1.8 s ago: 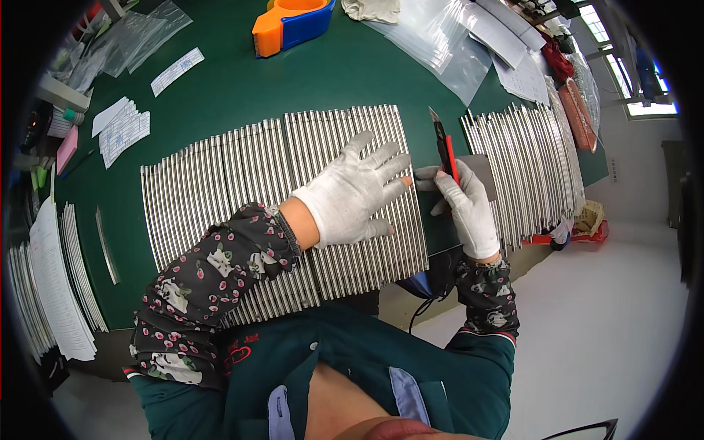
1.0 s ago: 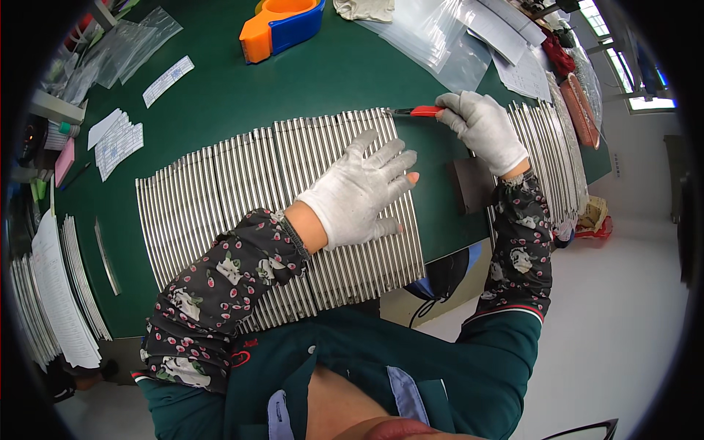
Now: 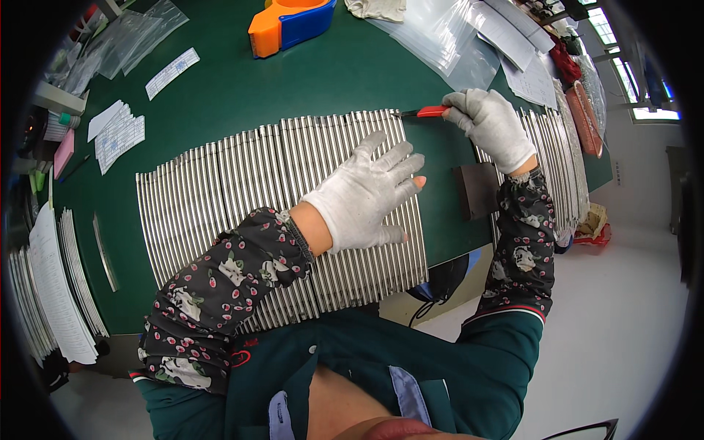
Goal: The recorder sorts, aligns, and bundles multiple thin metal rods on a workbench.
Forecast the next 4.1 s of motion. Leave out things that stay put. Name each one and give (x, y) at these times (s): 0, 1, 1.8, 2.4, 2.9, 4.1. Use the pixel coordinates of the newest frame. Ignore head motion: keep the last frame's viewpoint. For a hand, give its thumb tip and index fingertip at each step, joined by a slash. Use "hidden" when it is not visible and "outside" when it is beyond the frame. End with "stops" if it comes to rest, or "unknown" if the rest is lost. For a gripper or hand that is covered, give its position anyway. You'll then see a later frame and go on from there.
red utility knife: (431, 112) (426, 102) (429, 82) (419, 116) (382, 123) (352, 94)
row of thin metal rods: hidden hidden (280, 213) (260, 234) hidden (211, 247)
right hand: (446, 111)/(447, 101) (440, 103)/(442, 92) (442, 88)/(446, 73) (431, 123)/(440, 109) (391, 126)/(400, 112) (358, 104)/(373, 96)

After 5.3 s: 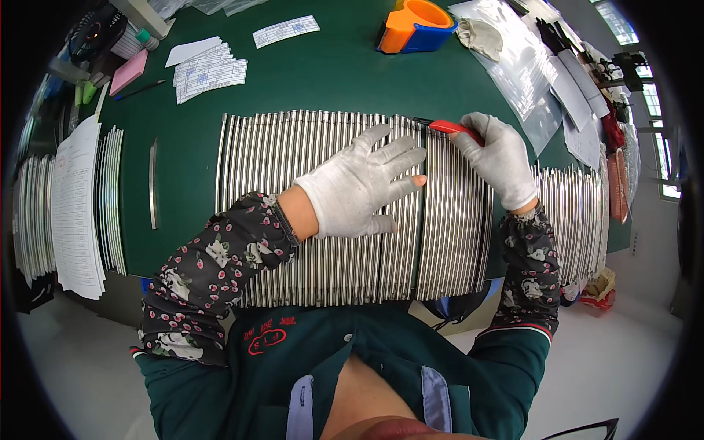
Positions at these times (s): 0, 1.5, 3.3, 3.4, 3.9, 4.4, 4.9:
red utility knife: (448, 128) (365, 114) (396, 61) stops
row of thin metal rods: (357, 209) (268, 201) (245, 281) (248, 283) (251, 293) (229, 310) (235, 266)
left hand: (393, 223)/(416, 176) (253, 221)/(273, 152) (201, 268)/(202, 222) (193, 269)/(192, 231) (191, 259)/(191, 229) (188, 273)/(186, 226) (194, 349)/(177, 296)
right hand: (456, 135)/(465, 124) (312, 108)/(329, 94) (255, 280)/(230, 228) (250, 277)/(224, 228) (233, 316)/(208, 271) (232, 402)/(203, 378) (266, 359)/(233, 318)

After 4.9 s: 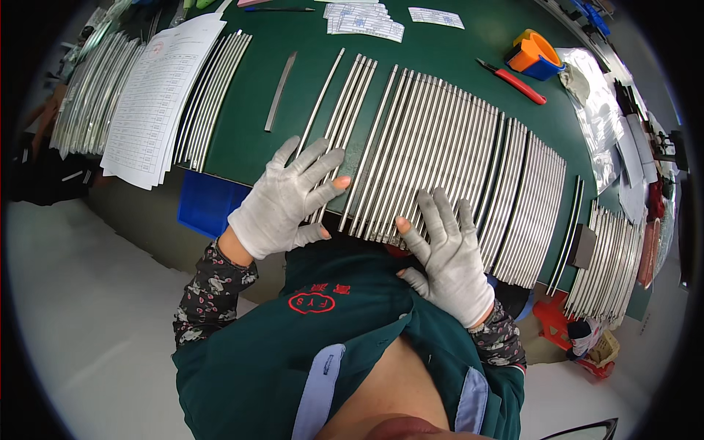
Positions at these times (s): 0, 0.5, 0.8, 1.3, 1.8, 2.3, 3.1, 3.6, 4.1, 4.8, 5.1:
row of thin metal rods: (440, 165) (446, 179) (449, 176) (447, 179) (452, 172) (445, 171) (466, 182) (476, 185) (491, 189) (509, 191) (507, 191)
left hand: (337, 241)/(359, 174) (342, 246)/(354, 170) (352, 258)/(379, 210) (373, 258)/(381, 193) (361, 263)/(410, 219) (351, 253)/(385, 202) (405, 272)/(440, 227) (400, 269)/(433, 219) (444, 283)/(498, 247) (453, 277)/(492, 240) (457, 275)/(488, 241)
right hand: (403, 274)/(401, 218) (375, 268)/(373, 213) (387, 271)/(383, 216) (400, 277)/(402, 223) (422, 272)/(428, 223) (407, 264)/(406, 216) (447, 273)/(467, 222) (429, 281)/(440, 226) (497, 274)/(533, 231) (523, 270)/(558, 227) (536, 263)/(566, 235)

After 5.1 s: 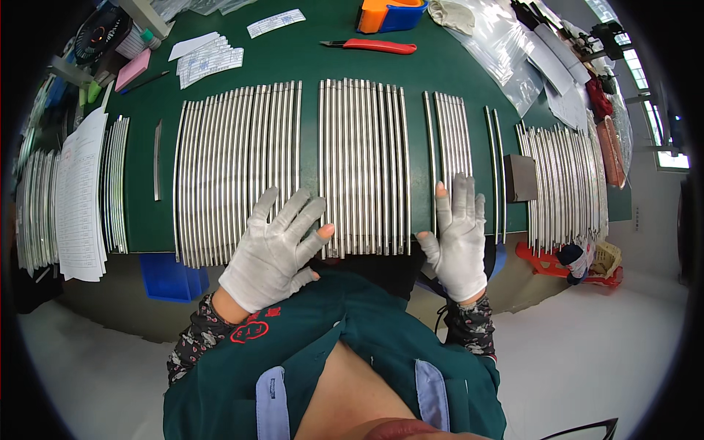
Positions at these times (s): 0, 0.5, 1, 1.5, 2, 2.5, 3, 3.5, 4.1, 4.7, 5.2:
row of thin metal rods: (330, 168) (335, 168) (356, 163) (341, 164) (334, 164) (321, 162) (307, 165) (314, 170) (325, 170) (337, 166) (335, 162)
single thin metal rod: (504, 174) (504, 174) (504, 174) (492, 170) (446, 169) hidden hidden hidden hidden hidden hidden
left hand: (312, 278)/(325, 232) (315, 275)/(331, 230) (324, 272)/(352, 228) (320, 269)/(340, 229) (327, 277)/(348, 216) (329, 269)/(354, 222) (303, 270)/(327, 214) (352, 274)/(375, 228) (374, 269)/(401, 228) (415, 265)/(441, 227) (414, 258)/(438, 222)
right hand: (414, 229)/(444, 180) (432, 233)/(462, 174) (473, 239)/(502, 203) (483, 206)/(502, 185) (463, 210)/(464, 184) (408, 215)/(427, 154) (365, 220)/(375, 161) (397, 233)/(406, 175) (413, 229)/(428, 174) (438, 91)/(433, 77) (431, 93)/(426, 84)

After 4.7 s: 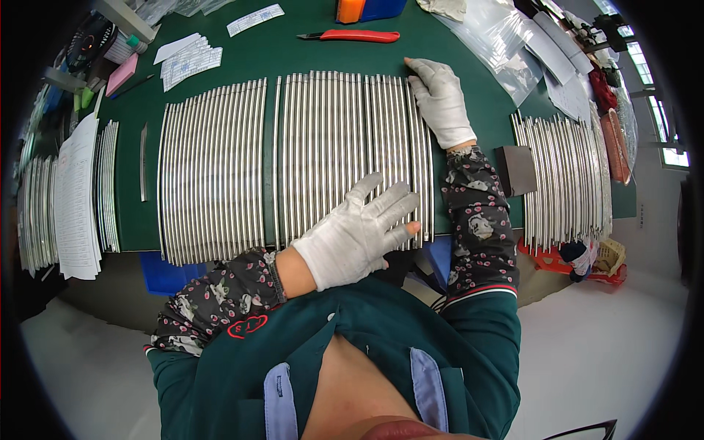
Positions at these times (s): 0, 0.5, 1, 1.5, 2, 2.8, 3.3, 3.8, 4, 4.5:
dark sanding block: (516, 170) (516, 170) (516, 170) (516, 170) (516, 170) (516, 170) (509, 139) (439, 84) (422, 82) (379, 81)
row of thin metal rods: (299, 163) (298, 159) (294, 156) (292, 155) (293, 156) (292, 163) (288, 151) (289, 145) (286, 145) (282, 145)
left hand: (386, 266)/(414, 226) (386, 259)/(411, 220) (380, 261)/(405, 218) (377, 262)/(404, 217) (379, 265)/(407, 217) (413, 213)/(436, 173) (407, 205)/(427, 166) (403, 198)/(425, 158) (398, 198)/(420, 156) (406, 200)/(420, 165)
right hand: (412, 76)/(406, 61) (405, 79)/(398, 69) (401, 79)/(394, 69) (367, 93)/(381, 65) (415, 47)/(406, 53) (522, 144)/(538, 132) (493, 147)/(521, 118) (425, 87)/(438, 61) (412, 84)/(421, 64) (373, 86)/(380, 60)

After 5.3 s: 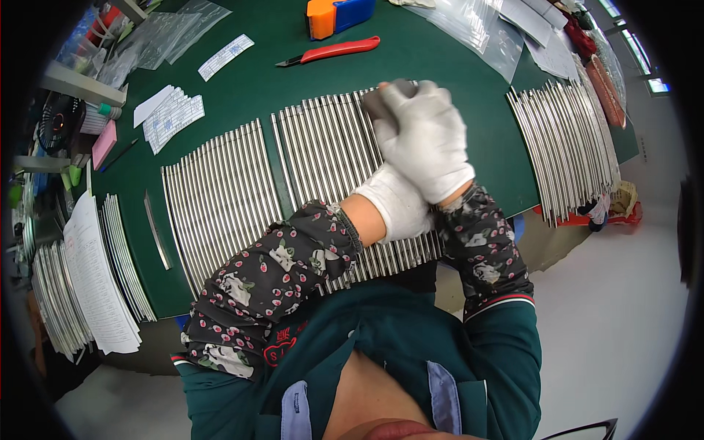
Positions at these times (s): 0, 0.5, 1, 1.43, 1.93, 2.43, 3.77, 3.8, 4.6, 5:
dark sanding block: (383, 104) (381, 108) (479, 103) (481, 105) (479, 107) hidden (490, 116) (490, 117) (494, 125) (489, 123)
row of thin metal rods: (307, 191) (310, 191) (313, 192) (328, 182) (330, 184) (332, 187) (354, 202) (353, 203) (352, 222) (349, 224)
left hand: (442, 224)/(450, 189) (435, 224)/(443, 191) (443, 222)/(455, 180) (452, 218)/(462, 177) unknown
right hand: (385, 114)/(385, 84) (389, 118)/(390, 90) (474, 110)/(485, 87) (474, 116)/(490, 89) (472, 120)/(488, 91) unknown

